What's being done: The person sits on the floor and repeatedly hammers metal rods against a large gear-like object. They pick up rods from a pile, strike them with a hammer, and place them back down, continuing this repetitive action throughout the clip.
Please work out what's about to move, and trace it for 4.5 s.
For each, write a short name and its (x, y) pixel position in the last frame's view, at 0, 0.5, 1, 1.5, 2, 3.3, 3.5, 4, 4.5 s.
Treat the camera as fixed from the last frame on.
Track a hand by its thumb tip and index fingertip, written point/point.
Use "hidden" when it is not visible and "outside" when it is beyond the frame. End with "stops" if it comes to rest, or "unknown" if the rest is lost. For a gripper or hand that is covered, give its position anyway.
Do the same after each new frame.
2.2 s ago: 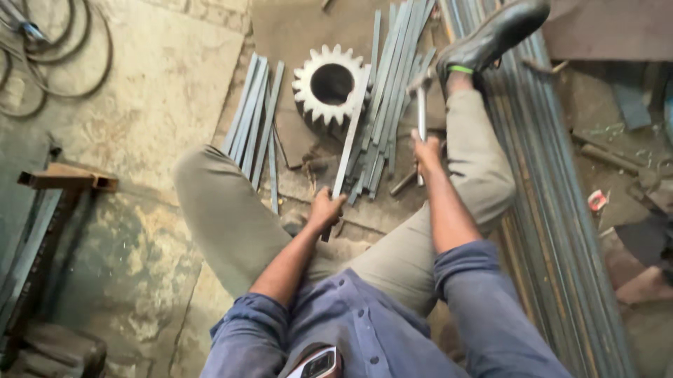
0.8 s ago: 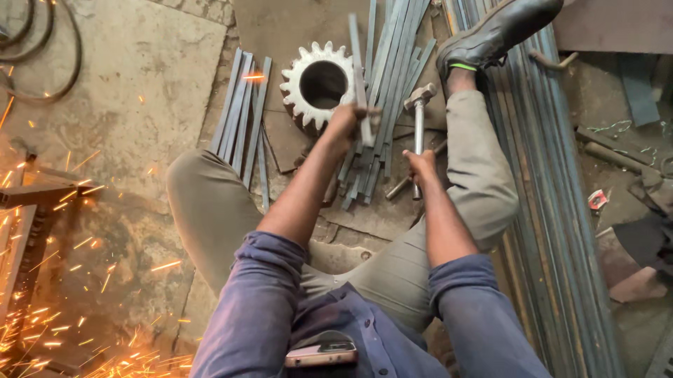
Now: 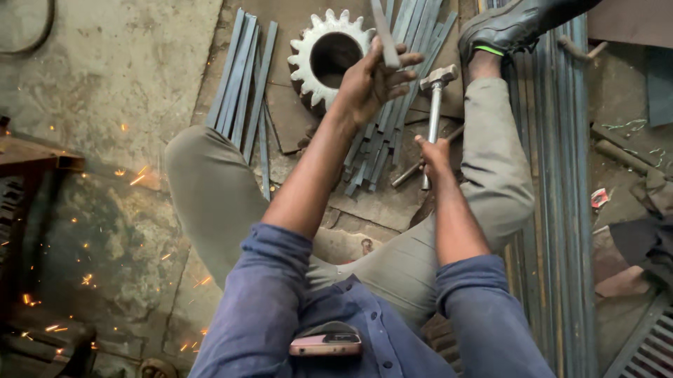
metal-handled hammer: (434, 119) (481, 74) (404, 70) (385, 82) (469, 49) (397, 122) (396, 125) (399, 109) (384, 106)
flat steel strip: (381, 23) (348, 72) (341, 90) (334, 118) (340, 118) (373, 35) (374, 37) (349, 86) (352, 117)
left hand: (375, 43)/(401, 51) (326, 131)/(319, 136) (315, 165)/(313, 163) (312, 185)/(309, 185) (327, 179)/(316, 190) (367, 49)/(383, 55) (367, 52)/(385, 57) (347, 129)/(350, 145) (349, 155)/(354, 169)
right hand: (416, 137)/(423, 145) (465, 115)/(448, 106) (409, 104)/(405, 118) (396, 107)/(402, 123) (475, 61)/(450, 57) (388, 134)/(401, 141) (387, 140)/(400, 149) (388, 135)/(398, 144) (386, 123)/(398, 135)

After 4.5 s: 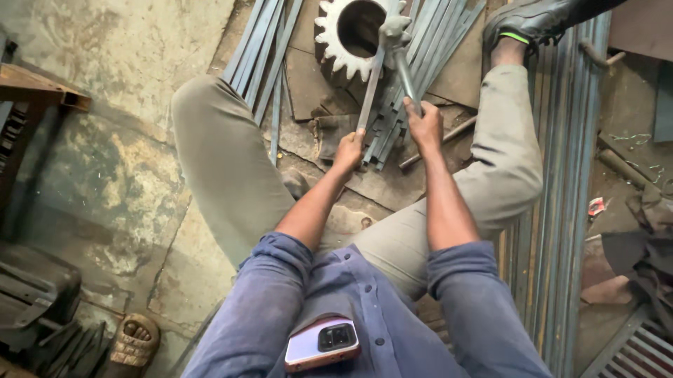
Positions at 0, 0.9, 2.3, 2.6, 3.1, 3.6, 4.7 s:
metal-handled hammer: (406, 80) (408, 88) (413, 105) (424, 88) (431, 70) (413, 88) (415, 87)
flat steel strip: (371, 89) (379, 54) (392, 20) (378, 45) (368, 79) (381, 53) (377, 52)
left hand: (362, 128)/(364, 144) (377, 105)/(382, 108) (388, 45)/(402, 55) (372, 91)/(379, 101) (361, 128)/(363, 137) (376, 101)/(379, 114) (369, 87)/(373, 102)
right hand: (406, 98)/(415, 113) (400, 119)/(411, 122) (396, 121)/(407, 130) (404, 114)/(415, 124) (422, 94)/(412, 102) (404, 119)/(415, 120) (399, 120)/(409, 129)

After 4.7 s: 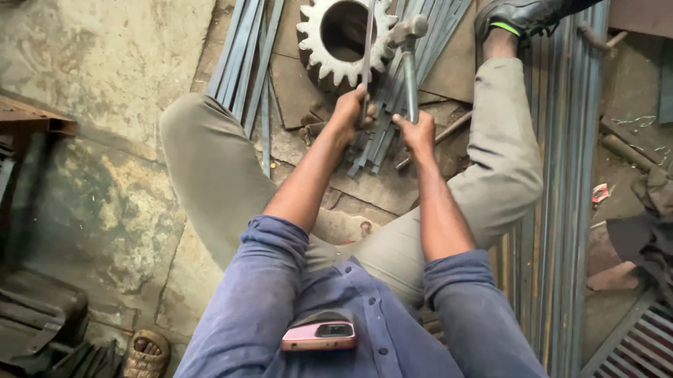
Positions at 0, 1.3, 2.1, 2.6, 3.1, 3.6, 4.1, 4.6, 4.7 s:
metal-handled hammer: (410, 82) (410, 94) (412, 93) (417, 68) (516, 48) (448, 34) (416, 77) (439, 103) (437, 100)
flat steel strip: (368, 47) (391, 4) outside (364, 51) (362, 65) (365, 103) (361, 111) (404, 54) (409, 52)
left hand: (362, 84)/(367, 100) (387, 32)/(406, 37) outside (358, 94)/(353, 97) (340, 150)/(337, 144) (337, 168)/(335, 165) (336, 189)/(330, 181) (396, 124)/(377, 110) (403, 118)/(386, 101)
right hand: (395, 117)/(405, 126) (401, 114)/(411, 118) (401, 115)/(411, 119) (413, 96)/(411, 115) (483, 106)/(466, 91) (449, 72)/(437, 92) (419, 96)/(420, 113) (431, 105)/(430, 120) (427, 108)/(427, 120)

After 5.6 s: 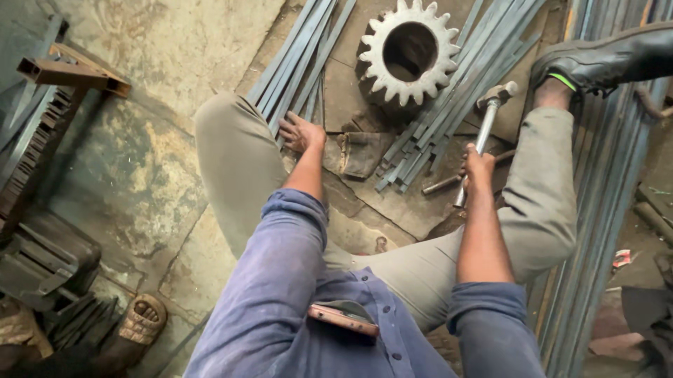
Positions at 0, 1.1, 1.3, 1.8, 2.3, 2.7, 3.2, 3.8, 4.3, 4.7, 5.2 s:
metal-handled hammer: (483, 136) (480, 135) (487, 118) (548, 9) (453, 113) (446, 122) (445, 132) (454, 120) (501, 106) (458, 104) (453, 124)
flat steel strip: (321, 61) (357, 23) (383, 58) (393, 111) (411, 76) (456, 15) (463, 28) (428, 63) (418, 64) (421, 66) (471, 24)
left hand: (311, 127)/(288, 114) (336, 93)/(331, 92) (371, 121)/(371, 127) (378, 160)/(370, 172) (401, 136)/(396, 128) (450, 53)/(478, 56) (458, 45)/(473, 59) (420, 88)/(430, 106) (406, 111)/(403, 125) (404, 121)/(403, 132) (468, 50)/(481, 62)
right hand: (469, 143)/(466, 154) (471, 134)/(464, 148) (481, 126)/(469, 140) (526, 46)/(507, 43) (450, 140)/(454, 152) (442, 144)/(447, 150) (439, 144)/(445, 152) (453, 138)/(441, 160) (478, 144)/(465, 148) (440, 139)/(453, 141) (439, 148)/(450, 148)

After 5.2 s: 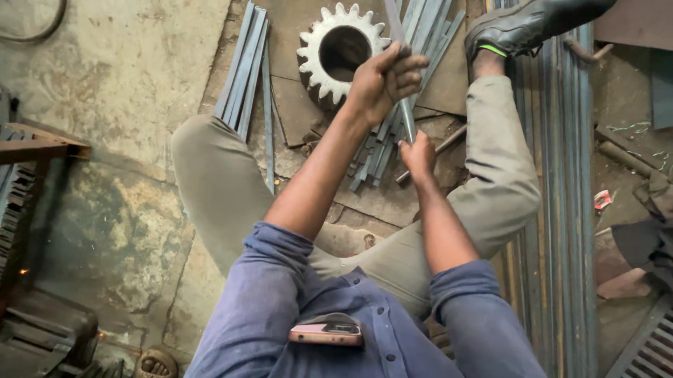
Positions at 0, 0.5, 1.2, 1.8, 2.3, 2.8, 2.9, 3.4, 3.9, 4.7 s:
metal-handled hammer: (407, 116) (408, 117) (455, 74) (418, 74) (402, 85) (405, 94) (411, 96) (571, 31) (403, 63) (408, 127)
flat steel strip: (394, 21) (405, 16) (377, 69) (366, 103) (351, 124) (386, 35) (368, 89) (355, 106) (347, 108) (396, 22)
left hand: (393, 43)/(407, 51) (397, 22)/(415, 32) (362, 116)/(359, 140) (342, 149)/(344, 171) (331, 174)/(339, 200) (363, 86)/(358, 76) (351, 90)/(363, 101) (341, 165)/(341, 187) (330, 166)/(333, 188) (394, 46)/(411, 53)
right hand: (400, 140)/(411, 138) (400, 141)/(409, 138) (419, 109)/(427, 95) (406, 111)/(417, 110) (403, 123)/(406, 120) (397, 133)/(401, 130) (402, 137)/(406, 136) (499, 29)/(519, 26) (391, 109)/(405, 102) (400, 150)/(408, 145)

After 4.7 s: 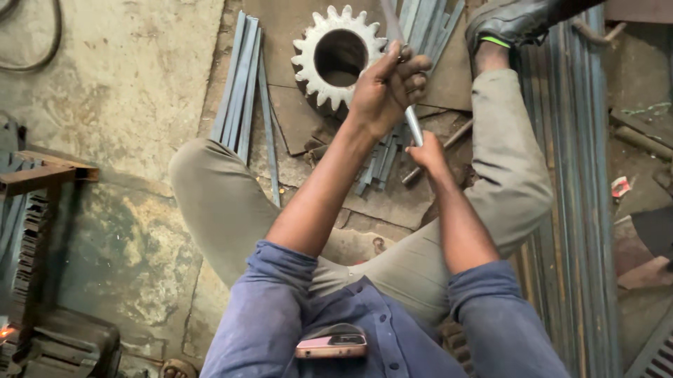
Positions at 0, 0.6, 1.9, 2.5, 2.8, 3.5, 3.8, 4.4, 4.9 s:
metal-handled hammer: (413, 124) (411, 112) (425, 40) (435, 117) (430, 117) (436, 124) (434, 133) stops
flat steel strip: (391, 23) (386, 48) (361, 122) (400, 60) (401, 79) stops
flat steel strip: (268, 131) (268, 131) (268, 131) (268, 131) (268, 131) (268, 131) (274, 122) (279, 119) (269, 116)
left hand: (391, 48)/(409, 54) (382, 60)/(396, 69) (347, 207)/(342, 198) (390, 131)/(375, 120) (305, 128)/(298, 124) (281, 151)/(264, 148) (277, 150)/(264, 145) (291, 148)/(272, 142) (288, 144)/(272, 144)
right hand: (407, 149)/(415, 143) (411, 128)/(416, 144) (426, 77)/(425, 77) (419, 136)/(428, 138) (419, 144)/(434, 142) (423, 150)/(433, 153) stops

